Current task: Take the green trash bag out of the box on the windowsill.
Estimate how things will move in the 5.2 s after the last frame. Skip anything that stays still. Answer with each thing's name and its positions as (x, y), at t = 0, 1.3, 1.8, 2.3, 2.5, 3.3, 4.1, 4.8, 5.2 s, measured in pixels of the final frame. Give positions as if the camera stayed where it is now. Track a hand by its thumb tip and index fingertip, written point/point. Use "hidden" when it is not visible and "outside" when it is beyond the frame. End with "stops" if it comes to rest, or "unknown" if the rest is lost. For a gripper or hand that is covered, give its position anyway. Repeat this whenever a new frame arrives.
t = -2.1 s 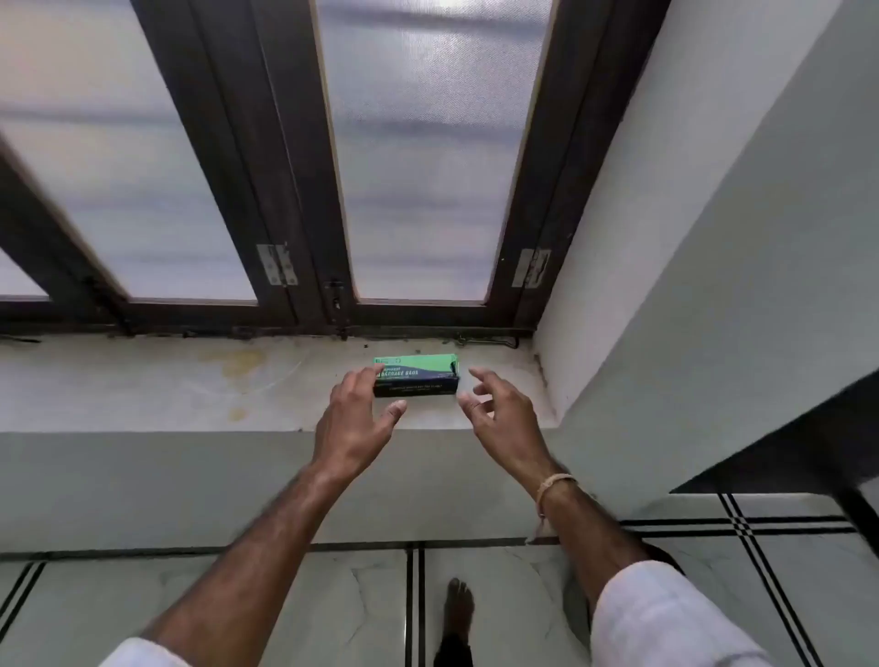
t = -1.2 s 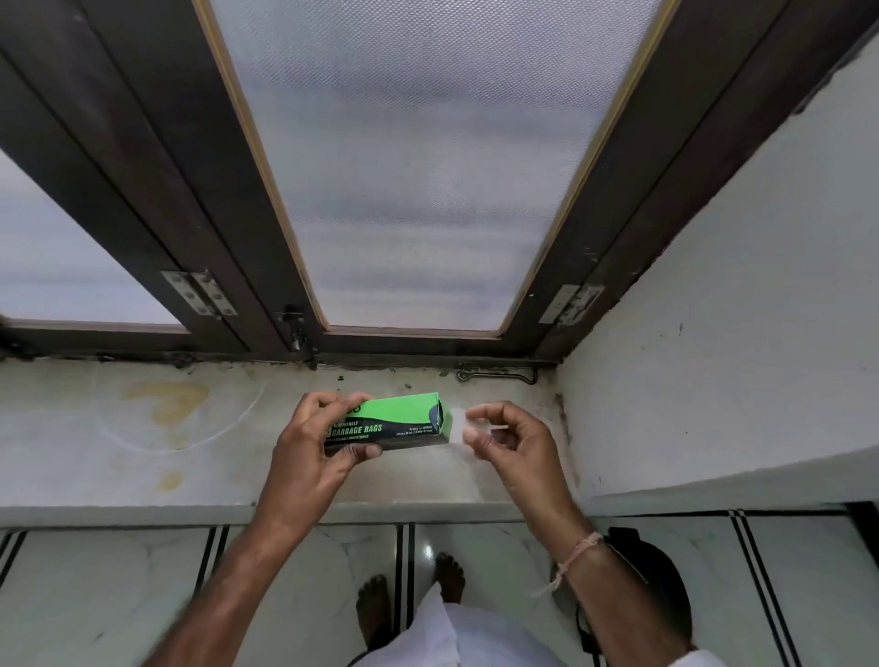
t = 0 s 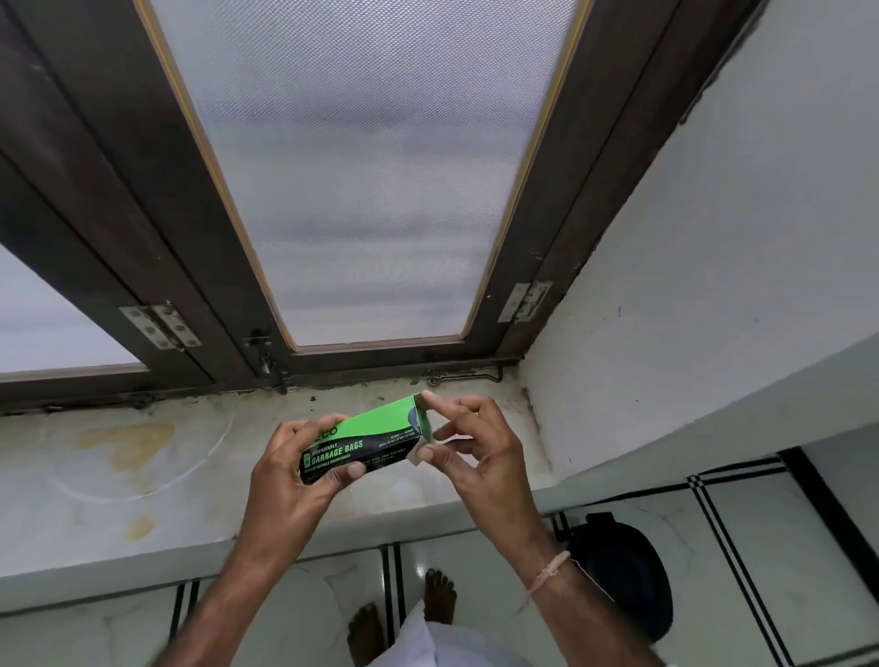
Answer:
green and black garbage bag box: (361, 439) (350, 415) (347, 431) stops
roll of green trash bags: hidden (475, 417) (424, 445) (387, 491) (399, 494) (380, 507) (387, 502) (394, 505) (389, 497)
single green trash bag: hidden hidden hidden (446, 467) (449, 476) (449, 488) (447, 486) (450, 485) (455, 469)
left hand: (362, 467)/(348, 420) (352, 439)/(339, 395) (423, 419)/(430, 412) (386, 429)/(424, 436) (391, 432)/(435, 441) (389, 434)/(418, 438) (400, 441)/(423, 439) (403, 441)/(429, 442) (397, 437)/(426, 436)
right hand: (422, 442)/(430, 391) (486, 432)/(494, 410) (436, 445)/(439, 437) (464, 434)/(464, 438) (470, 423)/(454, 420) (473, 421)/(447, 425) (448, 420)/(437, 437) (445, 434)/(449, 446) (473, 420)/(462, 421)

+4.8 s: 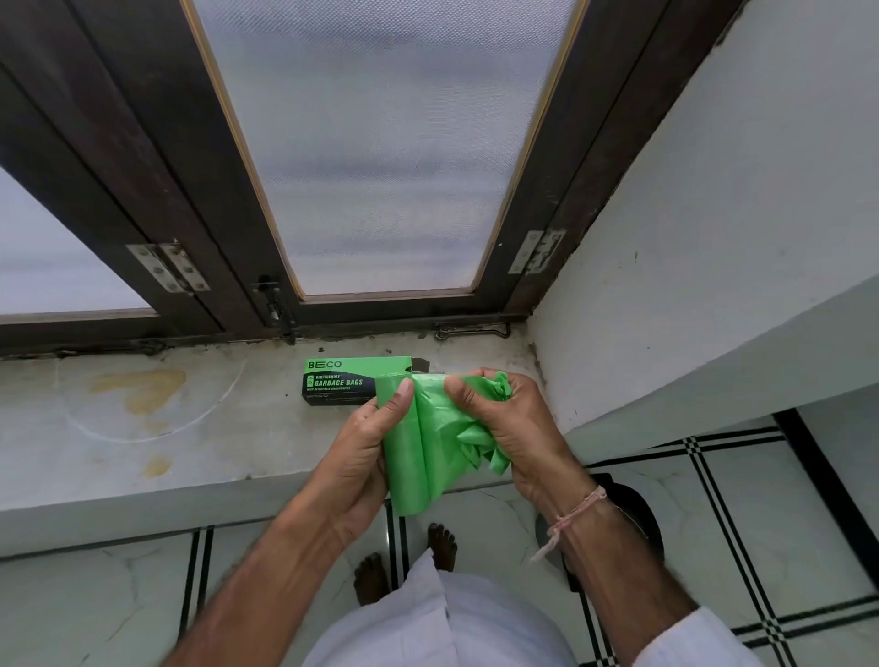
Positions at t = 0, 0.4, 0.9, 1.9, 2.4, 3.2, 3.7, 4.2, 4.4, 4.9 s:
roll of green trash bags: (402, 446) (398, 438) (398, 437) (404, 439) (406, 442) (419, 449) (435, 445) (420, 426) (416, 424) (416, 417)
left hand: (413, 384)/(437, 389) (406, 380)/(435, 382) (406, 378)/(435, 383) (405, 373)/(435, 380) (406, 378)/(442, 390) (422, 380)/(452, 388) (424, 379)/(451, 386) (408, 366)/(428, 377) (402, 364)/(419, 374) (403, 360)/(419, 369)
right hand: (453, 379)/(457, 391) (481, 369)/(470, 368) (464, 377)/(471, 391) (477, 365)/(454, 375) (458, 390)/(453, 382) (445, 389)/(443, 384) (441, 382)/(448, 385) (439, 391)/(438, 394) (441, 404)/(445, 409) (442, 393)/(434, 394)

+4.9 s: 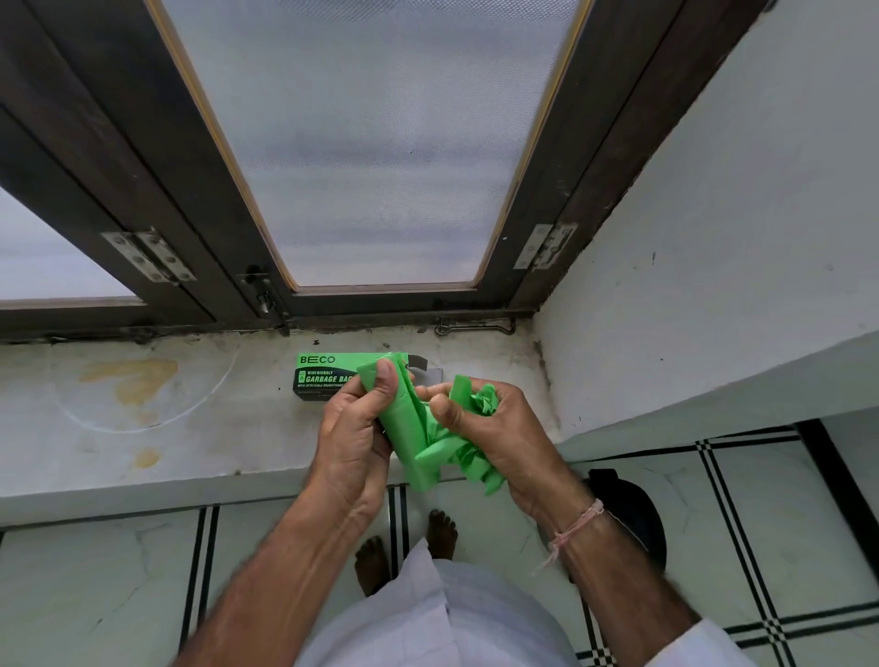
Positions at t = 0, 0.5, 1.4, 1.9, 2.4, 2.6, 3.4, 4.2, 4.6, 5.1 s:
green and black garbage bag box: (347, 374) (347, 374) (347, 374) (347, 374) (359, 374) (391, 376) (399, 387) (387, 388) (390, 392) (392, 398)
roll of green trash bags: (407, 424) (419, 426) (420, 415) (469, 379) (461, 391) (464, 380) hidden hidden hidden hidden
single green trash bag: (466, 446) (469, 443) (475, 442) (507, 443) (511, 432) (490, 420) (485, 405) (485, 417) (479, 420) (476, 436)
left hand: (394, 363)/(412, 371) (390, 362)/(409, 369) (382, 355)/(399, 360) (400, 378)/(349, 331) (370, 400)/(347, 350) (402, 405)/(382, 353) (410, 413)/(387, 370) (398, 415)/(372, 369) (398, 420)/(377, 373) (399, 426)/(381, 375)
right hand: (436, 398)/(428, 397) (456, 389)/(461, 405) (422, 449)/(426, 401) (503, 383)/(497, 378) (488, 384)/(483, 375) (466, 382)/(469, 367) (464, 374)/(470, 360) (461, 380)/(491, 348) (452, 389)/(454, 369) (448, 402)/(463, 377)

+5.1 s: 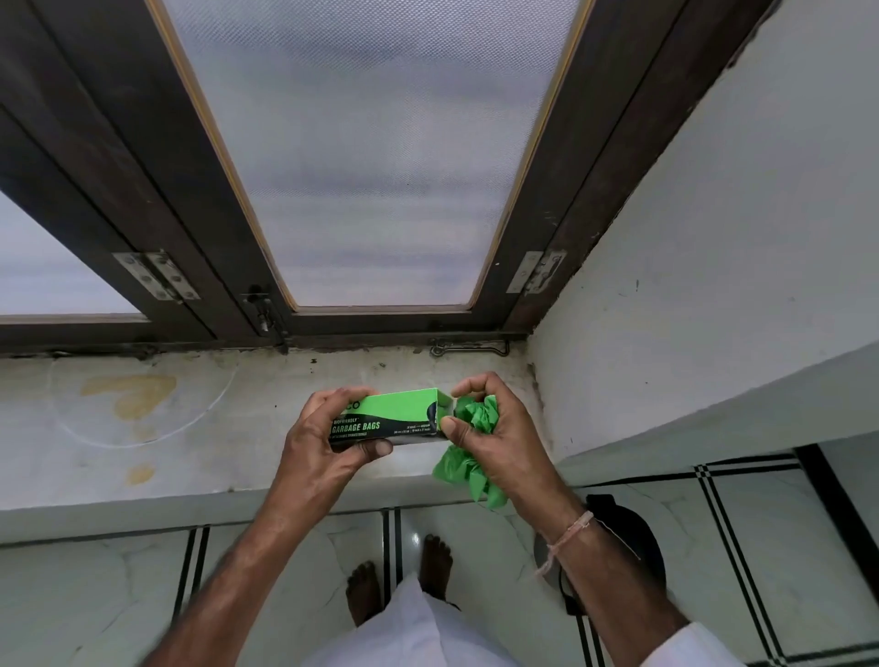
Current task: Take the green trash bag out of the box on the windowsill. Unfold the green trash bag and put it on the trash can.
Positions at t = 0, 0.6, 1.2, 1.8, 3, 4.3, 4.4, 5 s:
single green trash bag: (468, 457) (467, 449) (455, 457) (473, 487) outside outside outside outside
left hand: (392, 446)/(376, 394) (388, 439)/(364, 391) (394, 433)/(363, 386) (509, 504)/(472, 444) outside outside outside outside
right hand: (440, 422)/(456, 398) (459, 408)/(466, 388) (440, 420)/(445, 391) (497, 416)/(453, 426) outside outside outside outside

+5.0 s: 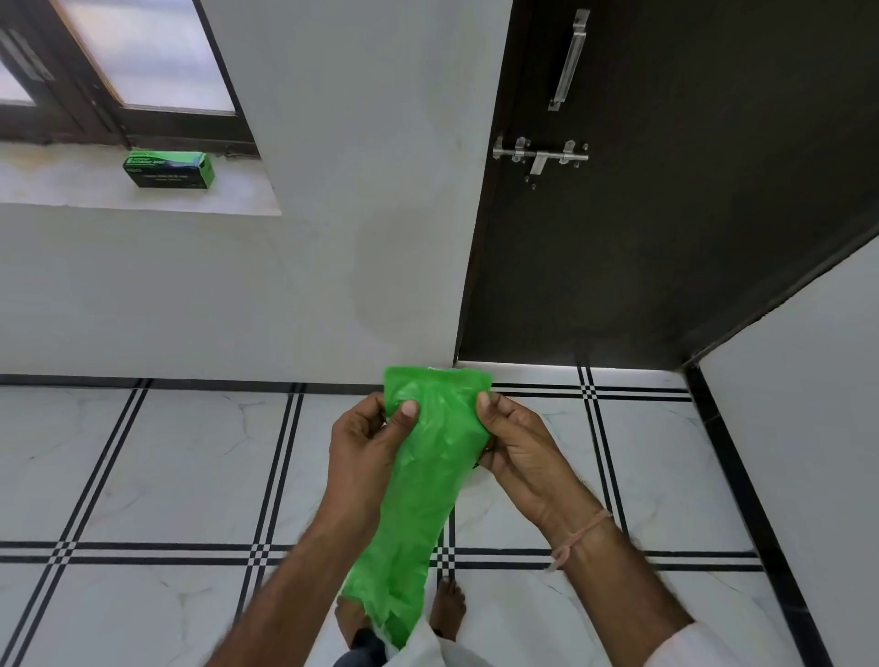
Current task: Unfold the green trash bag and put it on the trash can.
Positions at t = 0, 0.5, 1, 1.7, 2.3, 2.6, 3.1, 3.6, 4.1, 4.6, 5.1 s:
single green trash bag: (420, 481) (445, 462) (452, 461) (467, 452) (458, 457) (440, 467) (444, 437) (431, 437) (433, 438) (423, 445) (422, 380)
left hand: (414, 406)/(420, 404) (417, 390)/(415, 404) (431, 392)/(457, 400) (399, 381)/(401, 372) (462, 406)/(450, 421) (474, 428)/(451, 432) (388, 404)/(407, 412) (369, 408)/(400, 413) (343, 405)/(375, 410) (326, 411)/(319, 402) (404, 347)/(412, 358)
right hand: (477, 398)/(456, 395) (458, 398)/(461, 403) (459, 404)/(459, 412) (501, 364)/(497, 376) (498, 352)/(500, 364) (452, 396)/(454, 412) (499, 384)/(480, 394) (467, 399)/(452, 420) (495, 387)/(477, 417) (528, 396)/(526, 385) (439, 378)/(429, 374)

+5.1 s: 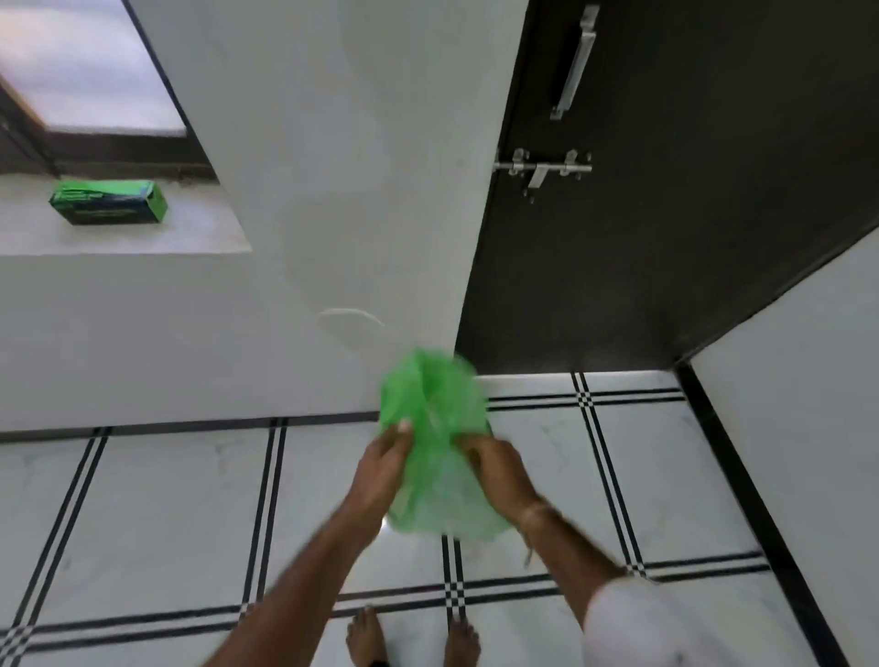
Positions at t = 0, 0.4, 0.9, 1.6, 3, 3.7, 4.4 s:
single green trash bag: (437, 444) (420, 479) (418, 478) (446, 457) (450, 432) (445, 437) (442, 439)
left hand: (417, 414)/(422, 418) (369, 454)/(359, 419) (388, 486)/(366, 430) (423, 465)/(402, 415) (423, 407)/(415, 400) (407, 429)/(405, 416) (398, 428)/(390, 418)
right hand: (455, 439)/(442, 433) (469, 427)/(462, 416) (463, 454)/(470, 422) (495, 442)/(504, 417) (499, 438)/(496, 414) (496, 457)/(488, 433) (504, 455)/(497, 432)

